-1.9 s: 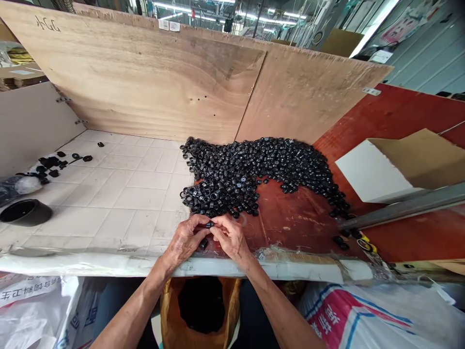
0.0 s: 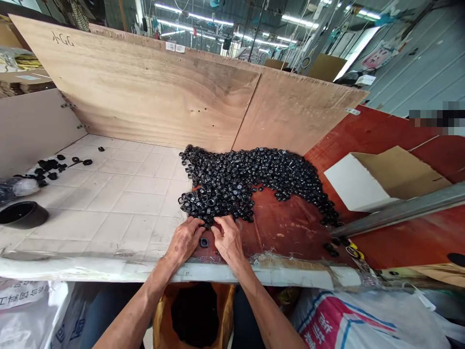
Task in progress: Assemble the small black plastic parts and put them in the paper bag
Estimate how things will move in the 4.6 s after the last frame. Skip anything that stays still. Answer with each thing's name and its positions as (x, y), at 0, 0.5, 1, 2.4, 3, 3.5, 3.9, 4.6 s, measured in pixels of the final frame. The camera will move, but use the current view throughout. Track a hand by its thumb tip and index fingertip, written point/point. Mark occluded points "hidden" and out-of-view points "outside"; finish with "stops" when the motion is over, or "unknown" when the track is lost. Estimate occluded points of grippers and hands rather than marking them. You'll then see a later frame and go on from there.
left hand: (201, 227)/(205, 225) (202, 232)/(204, 226) (203, 227)/(203, 220) (207, 232)/(206, 224) stops
right hand: (218, 226)/(214, 222) (212, 230)/(209, 224) (214, 229)/(214, 227) (210, 232)/(209, 226) (211, 230)/(209, 227) (210, 231)/(210, 225) (211, 227)/(211, 233) (211, 229)/(210, 235)

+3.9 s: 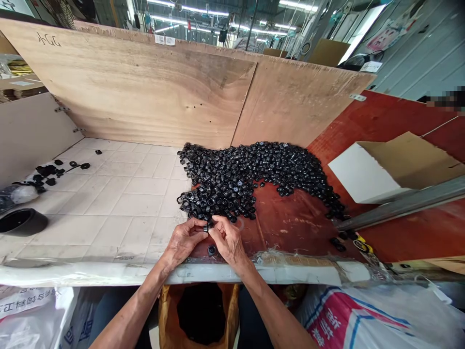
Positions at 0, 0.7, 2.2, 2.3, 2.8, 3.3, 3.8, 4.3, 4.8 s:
small black plastic part: (208, 227) (207, 230) (206, 252) stops
left hand: (209, 233)/(207, 227) (209, 235)/(207, 229) (211, 237)/(210, 231) (208, 230)/(211, 219) (199, 225)/(202, 219) (205, 223)/(209, 223) (207, 229)/(207, 227) (212, 230)/(208, 222) (211, 228)/(208, 222)
right hand: (211, 227)/(211, 233) (210, 229)/(211, 235) (230, 226)/(230, 221) (232, 225)/(230, 215) (210, 227)/(206, 225) (216, 232)/(212, 222) (216, 232)/(207, 220) (217, 225)/(218, 223) (214, 227)/(216, 227)

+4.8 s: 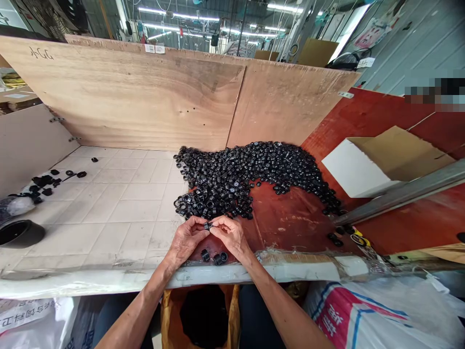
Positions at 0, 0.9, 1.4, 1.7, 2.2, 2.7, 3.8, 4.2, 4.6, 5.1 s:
small black plastic part: (208, 226) (206, 224) (206, 226) (205, 228) (205, 230) (205, 227) (206, 227) (203, 243) (198, 254) (198, 254)

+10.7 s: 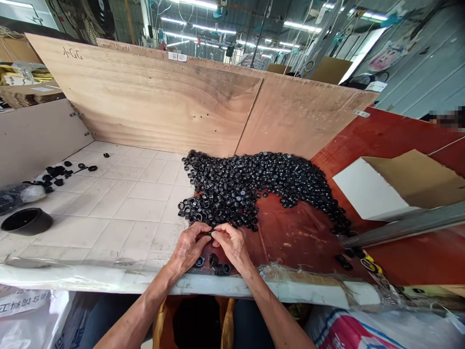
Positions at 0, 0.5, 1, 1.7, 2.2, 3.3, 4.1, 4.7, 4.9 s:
small black plastic part: (211, 234) (211, 231) (211, 233) (211, 232) (210, 232) (209, 254) hidden hidden hidden
left hand: (209, 236)/(212, 232) (210, 235)/(209, 230) (208, 236)/(211, 233) (208, 234)/(209, 230) (208, 235)/(209, 231) (206, 255)/(209, 256) (206, 233)/(204, 235) (207, 239)/(206, 231) (209, 242)/(206, 233)
right hand: (213, 233)/(214, 232) (213, 235)/(213, 233) (215, 237)/(212, 234) (214, 234)/(214, 241) (214, 237)/(212, 234) (211, 247)/(211, 249) (217, 234)/(218, 233) (240, 233)/(240, 230) (234, 232)/(233, 225)

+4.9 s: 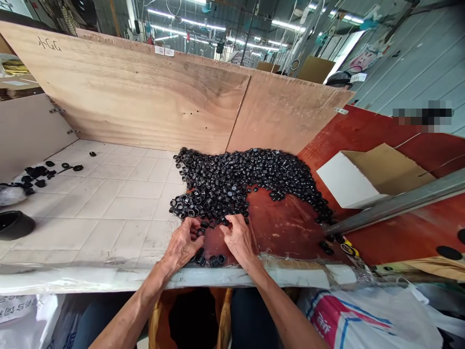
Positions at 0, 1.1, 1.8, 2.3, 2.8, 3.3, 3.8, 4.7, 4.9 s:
left hand: (202, 237)/(199, 229) (206, 234)/(203, 229) (207, 234)/(204, 231) (206, 235)/(207, 233) (210, 234)/(209, 233) (208, 233)/(206, 231) (207, 232)/(205, 230) (208, 233)/(207, 229) (209, 234)/(209, 231)
right hand: (225, 227)/(224, 220) (209, 232)/(207, 228) (209, 233)/(206, 234) (210, 226)/(212, 239) (209, 230)/(214, 234) (210, 230)/(207, 228) (211, 229)/(212, 239) (211, 232)/(209, 229) (213, 230)/(212, 232)

